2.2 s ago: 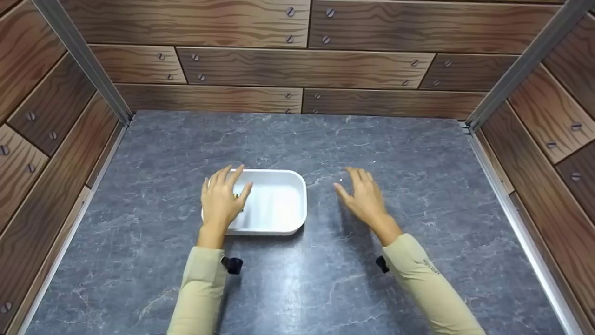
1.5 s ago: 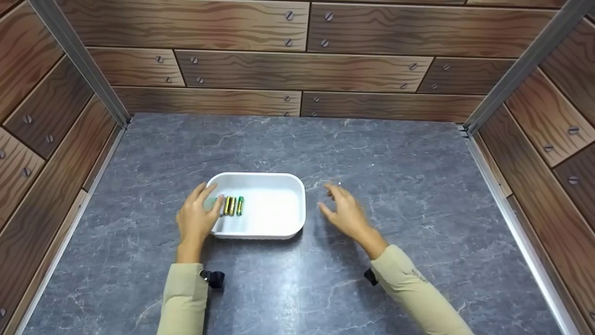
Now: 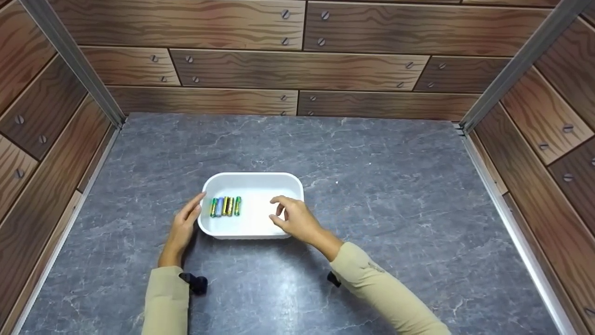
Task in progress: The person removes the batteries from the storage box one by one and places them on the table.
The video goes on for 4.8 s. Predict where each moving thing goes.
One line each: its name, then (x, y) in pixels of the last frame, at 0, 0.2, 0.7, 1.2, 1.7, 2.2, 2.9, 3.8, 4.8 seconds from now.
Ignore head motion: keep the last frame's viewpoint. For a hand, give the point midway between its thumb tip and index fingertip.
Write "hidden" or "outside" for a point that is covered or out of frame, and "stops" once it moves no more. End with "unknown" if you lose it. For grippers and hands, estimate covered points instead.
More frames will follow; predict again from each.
white plastic storage box: (251, 205) (254, 205) (260, 206) (268, 207) stops
green and gold battery: (238, 206) (238, 206) (238, 206) (238, 206) (263, 205) (260, 206) (262, 205) (268, 200) (293, 200)
left hand: (215, 203) (217, 203) (223, 204) (231, 205) stops
right hand: (280, 213) (275, 214) (271, 215) (269, 213) (270, 210) (269, 213) (269, 212) (274, 206) (299, 206)

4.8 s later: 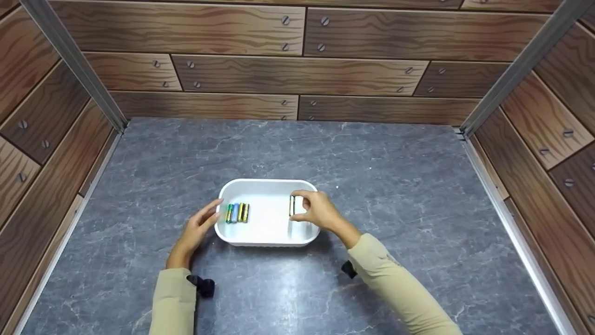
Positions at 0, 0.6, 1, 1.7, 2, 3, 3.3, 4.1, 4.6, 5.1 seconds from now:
green and gold battery: (292, 206) (302, 208) (312, 208) (328, 209) (333, 212) (335, 216) stops
right hand: (299, 210) (308, 213) (318, 212) (333, 214) (338, 216) (342, 221) (341, 221) (330, 209) (308, 215) (290, 223)

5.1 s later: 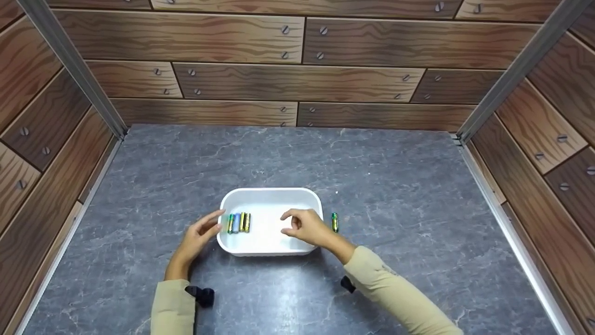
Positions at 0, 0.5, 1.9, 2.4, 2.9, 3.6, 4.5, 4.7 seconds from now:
gold and black battery: (247, 222) (247, 222) (247, 222) (250, 223) (250, 222) (258, 219) (282, 215) (287, 217)
right hand: (290, 229) (281, 231) (259, 227) (260, 227) (260, 228) (267, 224) (289, 221) (293, 221)

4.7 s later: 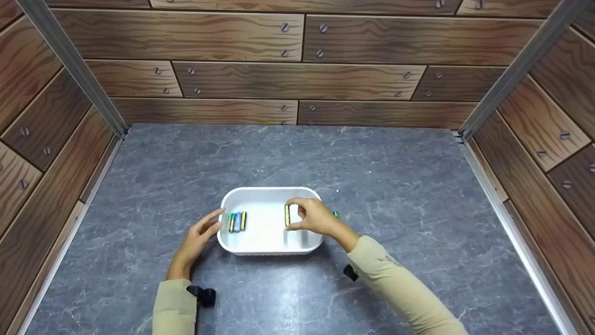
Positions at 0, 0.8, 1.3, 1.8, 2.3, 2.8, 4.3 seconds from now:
gold and black battery: (287, 216) (307, 211) (322, 210) (332, 215) (340, 218) stops
right hand: (294, 220) (313, 215) (327, 215) (337, 219) (345, 223) (348, 225) (333, 216)

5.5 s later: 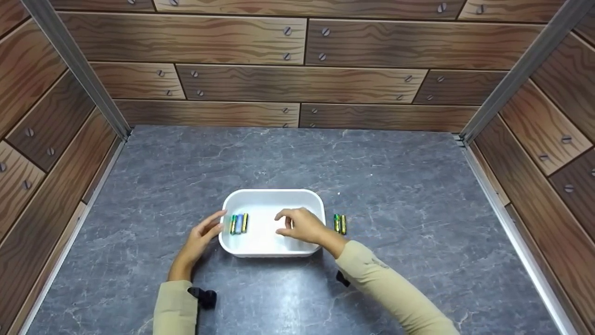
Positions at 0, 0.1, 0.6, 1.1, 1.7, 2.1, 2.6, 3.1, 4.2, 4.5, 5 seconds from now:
gold and black battery: (244, 223) (244, 223) (244, 223) (244, 223) (245, 223) (244, 224) (246, 224) (248, 223) (268, 222) (276, 224) (285, 226)
right hand: (285, 229) (282, 227) (267, 229) (263, 227) (255, 226) (255, 229) (256, 230) (257, 228) (276, 226) (284, 228) (293, 229)

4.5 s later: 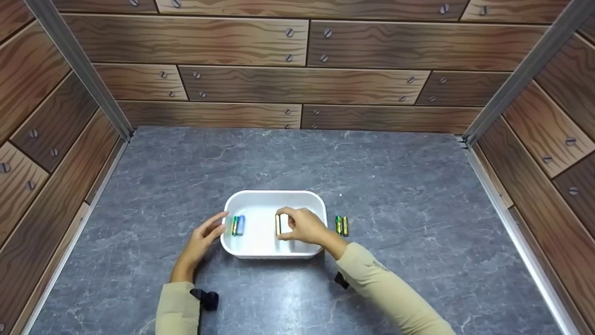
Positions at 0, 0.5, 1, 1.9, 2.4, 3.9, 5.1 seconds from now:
gold and black battery: (278, 225) (287, 228) (300, 224) (322, 222) (337, 222) (349, 226) hidden
right hand: (285, 229) (295, 231) (306, 228) (328, 227) (342, 227) (355, 229) (334, 226)

